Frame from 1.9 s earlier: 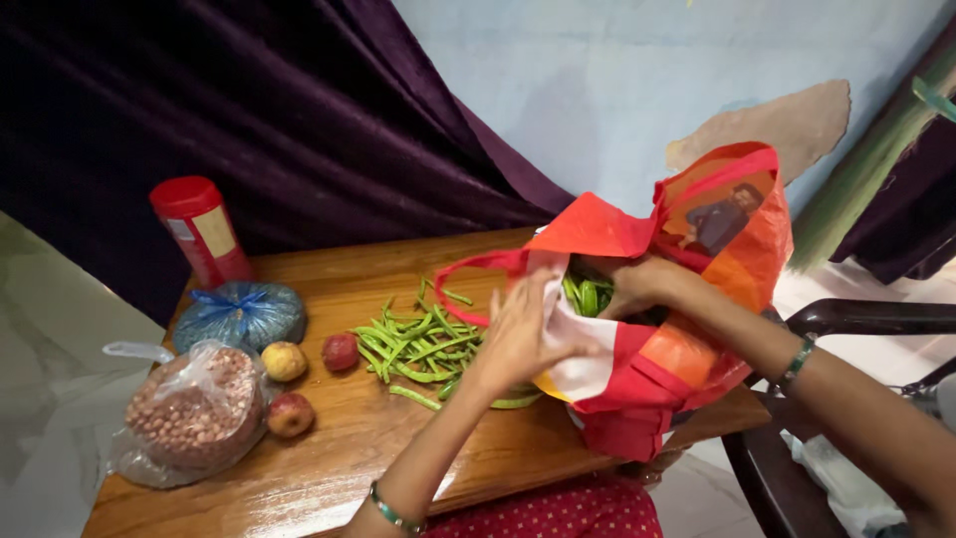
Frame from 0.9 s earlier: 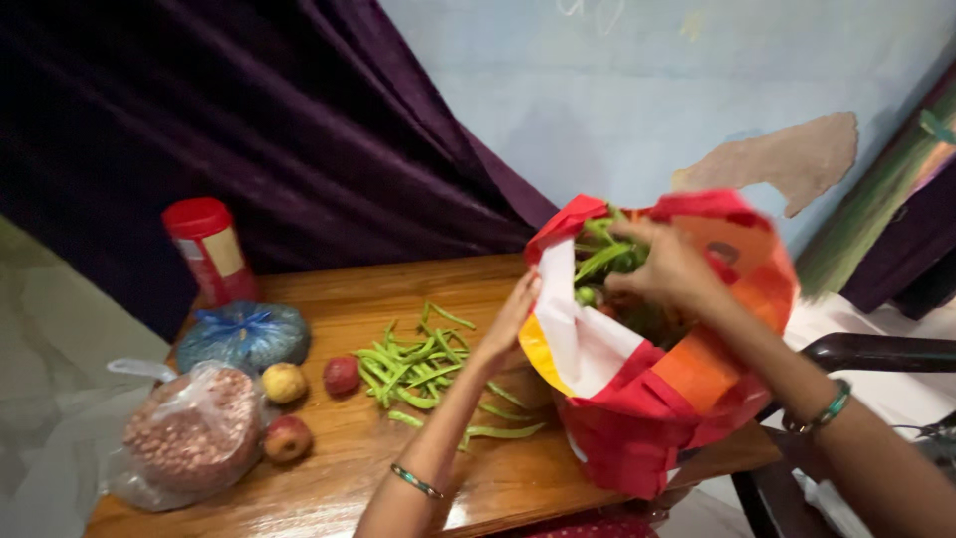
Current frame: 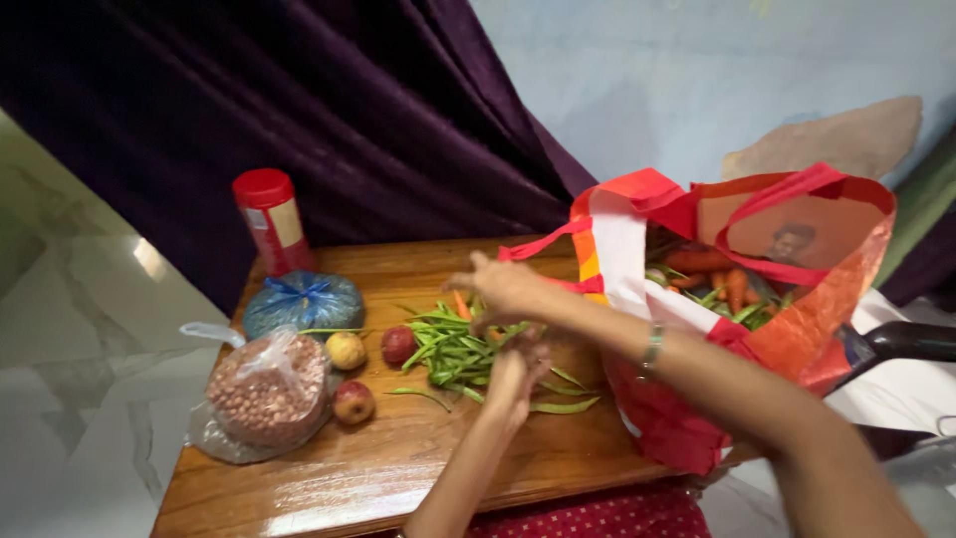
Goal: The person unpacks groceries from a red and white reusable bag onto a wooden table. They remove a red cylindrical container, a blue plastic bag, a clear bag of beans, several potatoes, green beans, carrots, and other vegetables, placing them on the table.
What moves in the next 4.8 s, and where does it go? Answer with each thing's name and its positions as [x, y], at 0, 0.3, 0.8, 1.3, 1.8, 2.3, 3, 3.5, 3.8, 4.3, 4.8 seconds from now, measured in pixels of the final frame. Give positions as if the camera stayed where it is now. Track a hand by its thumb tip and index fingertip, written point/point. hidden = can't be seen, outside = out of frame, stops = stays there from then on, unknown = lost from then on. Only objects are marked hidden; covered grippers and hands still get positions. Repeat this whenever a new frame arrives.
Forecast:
red, orange and white reusable bag: [717, 306] [722, 320] [724, 332] [710, 334] [731, 327] [706, 351] [699, 327] [675, 354] [702, 337] [708, 343] [706, 332]
left hand: [527, 332]/[532, 326] [610, 239]/[588, 198] [673, 175]/[664, 189] [673, 184]/[672, 185] [717, 278]/[765, 231] [635, 349]/[637, 331] [655, 208]/[646, 209] [608, 220]/[607, 247] [639, 197]/[603, 213] [583, 228]/[593, 230] [606, 212]/[597, 192]
right hand: [480, 332]/[451, 287] [752, 214]/[785, 166] [897, 234]/[868, 242] [926, 293]/[919, 284] [943, 361]/outside [832, 423]/[853, 409] [866, 247]/[851, 256] [817, 320]/[793, 318] [887, 280]/[888, 248] [856, 405]/[856, 401] [861, 320]/[910, 291]

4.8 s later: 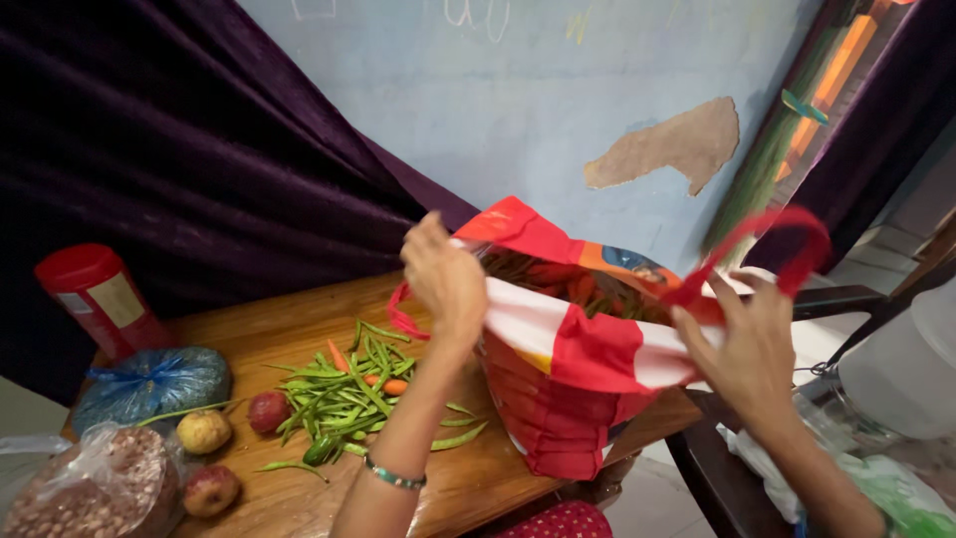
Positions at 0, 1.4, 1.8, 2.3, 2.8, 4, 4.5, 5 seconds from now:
left hand: [456, 250]/[445, 232] [528, 282]/[533, 250] [526, 278]/[479, 285] [450, 301]/[472, 297] [487, 319]/[493, 243] [501, 253]/[488, 249] [495, 253]/[497, 270] [491, 257]/[461, 252]
right hand: [682, 317]/[714, 282] [731, 339]/[710, 286] [741, 309]/[722, 310] [728, 354]/[709, 339] [693, 343]/[694, 281] [656, 231]/[651, 231] [644, 274]/[634, 277] [703, 289]/[719, 287]

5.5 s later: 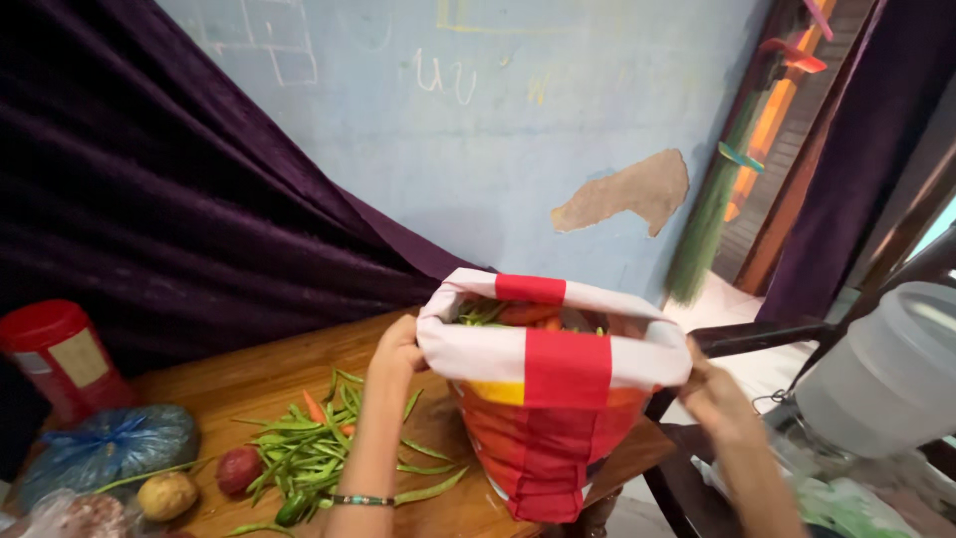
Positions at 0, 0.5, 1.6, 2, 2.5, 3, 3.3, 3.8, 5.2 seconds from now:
red, orange and white reusable bag: [553, 386] [561, 384] [551, 383] [549, 383] [550, 380] [538, 389] [504, 397] [504, 397] [553, 385]
handful of green beans: hidden hidden [559, 391] [559, 391] [558, 389] [531, 335] [418, 299] [280, 459] [263, 496]
left hand: [441, 304]/[453, 313] [460, 341]/[455, 307] [492, 444]/[486, 427] [489, 441]/[486, 424] [494, 400]/[505, 343] [459, 354]/[446, 330] [323, 367]/[340, 375] [264, 425]/[245, 425] [462, 380]/[466, 328]
right hand: [687, 345]/[671, 340] [669, 385]/[692, 328] [572, 414]/[526, 349] [571, 416]/[534, 353] [562, 417]/[540, 364] [543, 336]/[529, 300] [427, 303]/[420, 270] [288, 421]/[271, 385] [498, 390]/[468, 336]

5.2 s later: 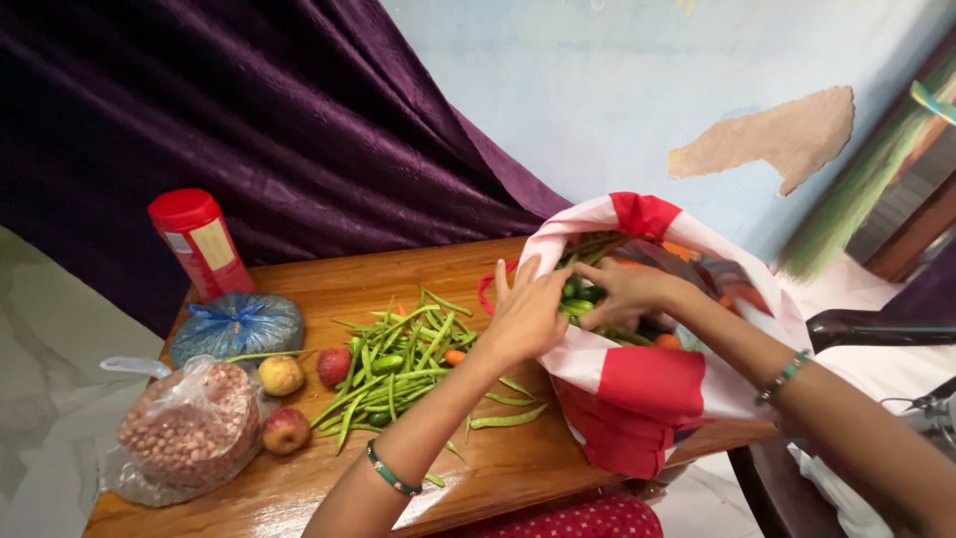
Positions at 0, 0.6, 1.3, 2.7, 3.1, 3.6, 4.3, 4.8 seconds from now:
handful of green gourds and beans: [580, 299] [582, 310] [522, 219] [386, 364] [386, 364] [386, 364] [386, 364] hidden
bunch of carrots and small eggplants: [638, 280] [638, 280] [638, 280] [628, 295] [631, 305] [632, 305] [630, 286] [552, 187]
left hand: [554, 315]/[566, 265] [555, 318]/[565, 270] [444, 245]/[464, 254] [625, 328]/[624, 291] [620, 348]/[610, 319] [609, 358]/[609, 311] [638, 348]/[618, 279] [567, 264]/[547, 191]
right hand: [589, 332]/[562, 273] [585, 348]/[562, 285] [531, 258]/[519, 219] [655, 356]/[617, 293] [648, 364]/[619, 303] [645, 369]/[623, 309] [649, 325]/[636, 296] [562, 212]/[559, 193]

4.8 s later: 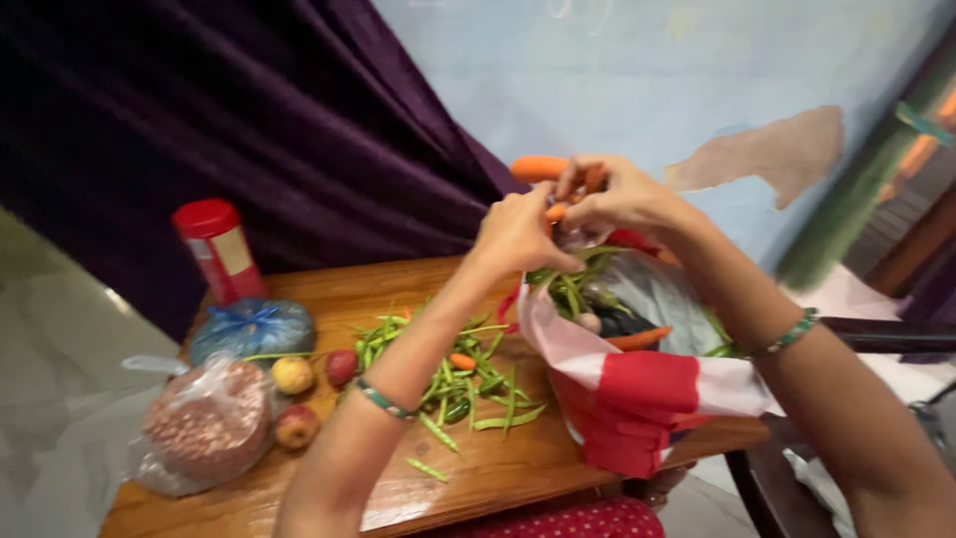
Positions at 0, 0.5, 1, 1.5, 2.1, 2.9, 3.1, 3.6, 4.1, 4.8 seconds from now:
red, orange and white reusable bag: [635, 351] [635, 351] [635, 351] [635, 351] [635, 351] [635, 351] [635, 351] [658, 337] [654, 333] [645, 329]
bunch of carrots and small eggplants: [559, 199] [398, 325] [394, 339] [381, 364] stops
small green ivy gourd: hidden hidden outside outside outside [481, 443] [464, 438] [472, 437] [472, 437] hidden
small pale green eggplant: hidden hidden [451, 427] [451, 427] [451, 427] [440, 442] [433, 426] stops
left hand: [572, 270]/[553, 202] [393, 373]/[385, 322] [397, 380]/[379, 327] outside outside/[402, 537] [455, 505]/[438, 473] [442, 466]/[440, 434] [602, 383]/[590, 350] [625, 409]/[594, 383] [559, 341]/[549, 281]
right hand: [568, 221]/[564, 203] [408, 356]/[398, 315] [427, 416]/[422, 397] outside/[449, 530] outside [475, 436]/[481, 419] [468, 452]/[474, 415] [651, 289]/[649, 276] [646, 343]/[621, 285] [589, 341]/[557, 291]

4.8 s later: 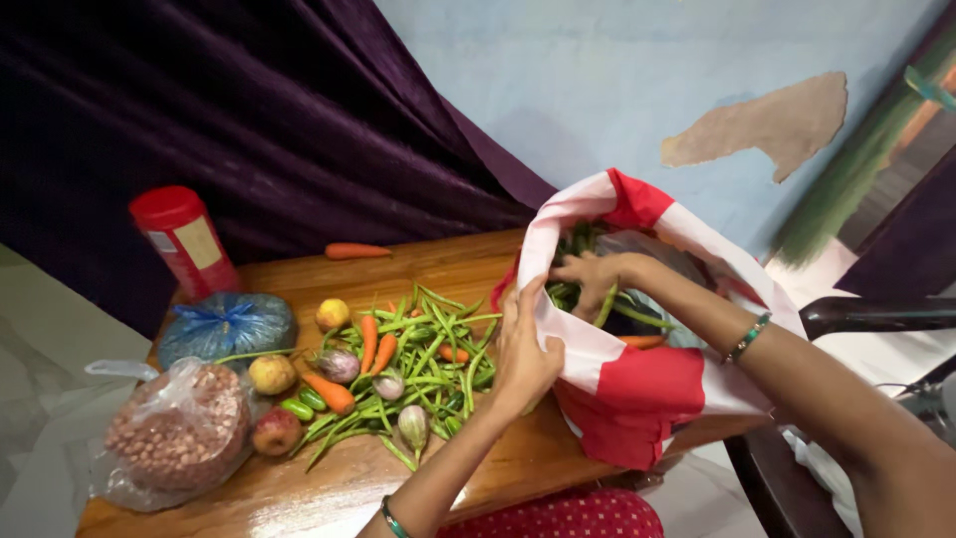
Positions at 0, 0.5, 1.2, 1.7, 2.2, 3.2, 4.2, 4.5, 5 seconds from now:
handful of mixed green vegetables and eggplants: [575, 291] [569, 307] [577, 309] [613, 262] [457, 328] [471, 348] stops
left hand: [550, 338]/[540, 273] [540, 349]/[535, 291] [540, 358]/[536, 301] [544, 356]/[535, 297] [452, 368]/[397, 326] [589, 340]/[591, 311] [577, 381]/[569, 376] [574, 385]/[566, 380] [575, 386]/[573, 368]
right hand: [583, 333]/[548, 279] [588, 338]/[555, 297] [579, 340]/[549, 299] [629, 280]/[598, 257] [462, 331]/[441, 319] [601, 336]/[572, 287] [588, 370]/[560, 311] [591, 359]/[560, 315] [588, 368]/[560, 318]

